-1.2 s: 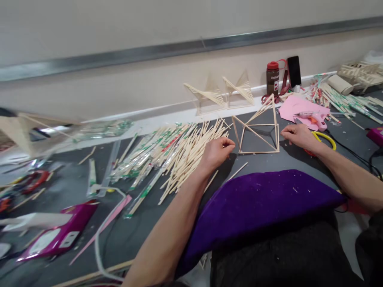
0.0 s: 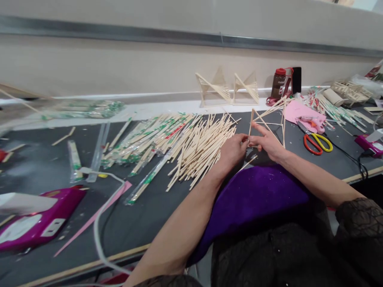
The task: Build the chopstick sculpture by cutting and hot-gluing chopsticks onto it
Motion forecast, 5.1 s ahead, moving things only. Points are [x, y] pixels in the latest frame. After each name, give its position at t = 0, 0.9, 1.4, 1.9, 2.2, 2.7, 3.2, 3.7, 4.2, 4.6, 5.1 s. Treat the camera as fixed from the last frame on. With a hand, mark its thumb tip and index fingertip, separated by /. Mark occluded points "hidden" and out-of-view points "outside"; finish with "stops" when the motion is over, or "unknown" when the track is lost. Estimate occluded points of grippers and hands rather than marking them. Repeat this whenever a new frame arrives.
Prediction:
full-length wooden chopstick: [216, 196] [216, 196] [216, 196] [216, 196] [216, 196] [201, 195] [227, 127] [301, 145] [307, 100] [297, 109] [304, 110]
purple cloth: [261, 199] [261, 199] [261, 199] [268, 199] [266, 199] [268, 198] [270, 200] [272, 193] stops
left hand: [247, 142]/[249, 140] [248, 163]/[245, 163] [223, 146]/[221, 149] [262, 197]/[261, 183] [252, 199]/[255, 187] [199, 193]/[198, 194] [226, 128]/[226, 126] [273, 144]/[272, 146] [245, 127]/[242, 125] [250, 145]/[253, 142] [256, 147]/[252, 150]
right hand: [248, 137]/[247, 122] [287, 169]/[280, 158] [283, 169]/[277, 167] [282, 170]/[275, 169] [283, 170]/[277, 169] [284, 170]/[279, 168] [283, 169]/[277, 169] [286, 164]/[280, 165] [319, 91]/[308, 98] [322, 98]/[313, 103] [331, 97]/[314, 102]

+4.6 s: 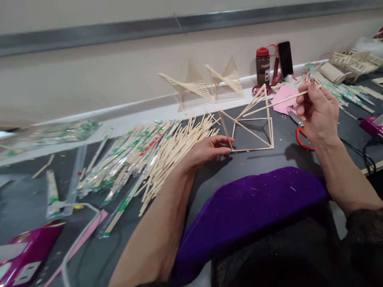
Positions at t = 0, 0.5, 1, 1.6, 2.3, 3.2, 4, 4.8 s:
chopstick frame sculpture with a partial fan of sticks: [250, 127] [251, 129] [258, 125] [257, 125] [253, 127] [250, 129] [252, 127] [253, 123]
full-length wooden chopstick: [274, 104] [285, 102] [292, 97] [298, 90] [293, 94] [291, 97] [289, 103] [296, 98]
left hand: [231, 152]/[236, 146] [239, 153]/[236, 155] [252, 154]/[253, 156] [234, 142]/[234, 139] [229, 139]/[228, 136] [234, 148]/[229, 136] [239, 147]/[232, 137] [257, 156]/[254, 155]
right hand: [309, 82]/[300, 90] [323, 78]/[302, 87] [341, 68]/[313, 84] [336, 69]/[329, 80] [330, 71]/[319, 82] [328, 71]/[317, 83] [322, 78]/[312, 86] [346, 65]/[317, 83]

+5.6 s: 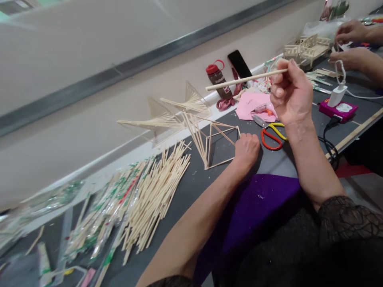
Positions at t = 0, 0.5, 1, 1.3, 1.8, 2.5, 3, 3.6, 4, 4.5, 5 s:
full-length wooden chopstick: [247, 79] [275, 64] [262, 76] [270, 75] [243, 103] [241, 111] [236, 113] [246, 149] [240, 160] [236, 161] [280, 180]
purple cloth: [250, 214] [250, 214] [250, 214] [250, 214] [250, 214] [250, 214] [250, 214] [250, 214] [250, 214] [250, 214] [239, 223]
left hand: [252, 142]/[253, 144] [251, 80]/[254, 82] [245, 65]/[251, 65] [194, 78]/[200, 81] [194, 158]/[192, 149] [206, 145]/[205, 143] [207, 148]/[207, 142] [213, 158]/[212, 154] [215, 162]/[213, 159] [216, 164]/[213, 161] [203, 175]/[207, 166]
right hand: [290, 48]/[280, 66] [318, 45]/[306, 57] [302, 53]/[297, 60] [302, 54]/[296, 62] [260, 79]/[259, 84] [252, 87]/[247, 95] [246, 90]/[245, 97] [229, 114]/[235, 124] [236, 167]/[234, 157] [232, 168]/[236, 171] [267, 186]/[268, 175]

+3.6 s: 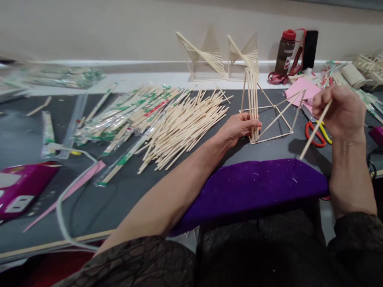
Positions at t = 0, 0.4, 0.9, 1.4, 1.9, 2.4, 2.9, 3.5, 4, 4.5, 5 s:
full-length wooden chopstick: [316, 129] [279, 138] [280, 137] [318, 174] [316, 173] [317, 151] [315, 145] [324, 139] [306, 132] [314, 114] [257, 58]
purple cloth: [254, 190] [254, 190] [254, 190] [246, 193] [258, 188] [257, 182] [244, 179] [250, 184] [261, 178] stops
left hand: [260, 123]/[259, 119] [260, 127]/[259, 124] [261, 129]/[259, 125] [246, 132]/[250, 127] [196, 216]/[197, 201] [179, 217]/[193, 205] [193, 178]/[197, 167] [271, 173]/[275, 168] [293, 153]/[296, 154] [283, 173]/[286, 160] [285, 176]/[287, 166]
right hand: [330, 89]/[326, 101] [275, 143]/[273, 133] [273, 141]/[273, 145] [303, 172]/[302, 164] [305, 171]/[307, 167] [292, 147]/[297, 145] [291, 140]/[292, 139] [308, 133]/[302, 131] [306, 115]/[278, 126] [309, 106]/[302, 116] [238, 48]/[241, 62]

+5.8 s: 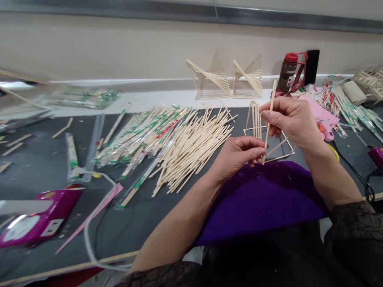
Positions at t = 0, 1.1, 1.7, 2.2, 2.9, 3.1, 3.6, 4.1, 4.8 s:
full-length wooden chopstick: [269, 122] [266, 129] [264, 133] [264, 132] stops
left hand: [267, 151]/[266, 151] [259, 147]/[261, 139] [264, 155]/[263, 147] stops
right hand: [259, 112]/[262, 116] [257, 111]/[266, 107] [257, 119]/[265, 116] [260, 119]/[266, 118] [259, 120]/[265, 120] [259, 120]/[263, 121] [258, 122]/[263, 123] stops

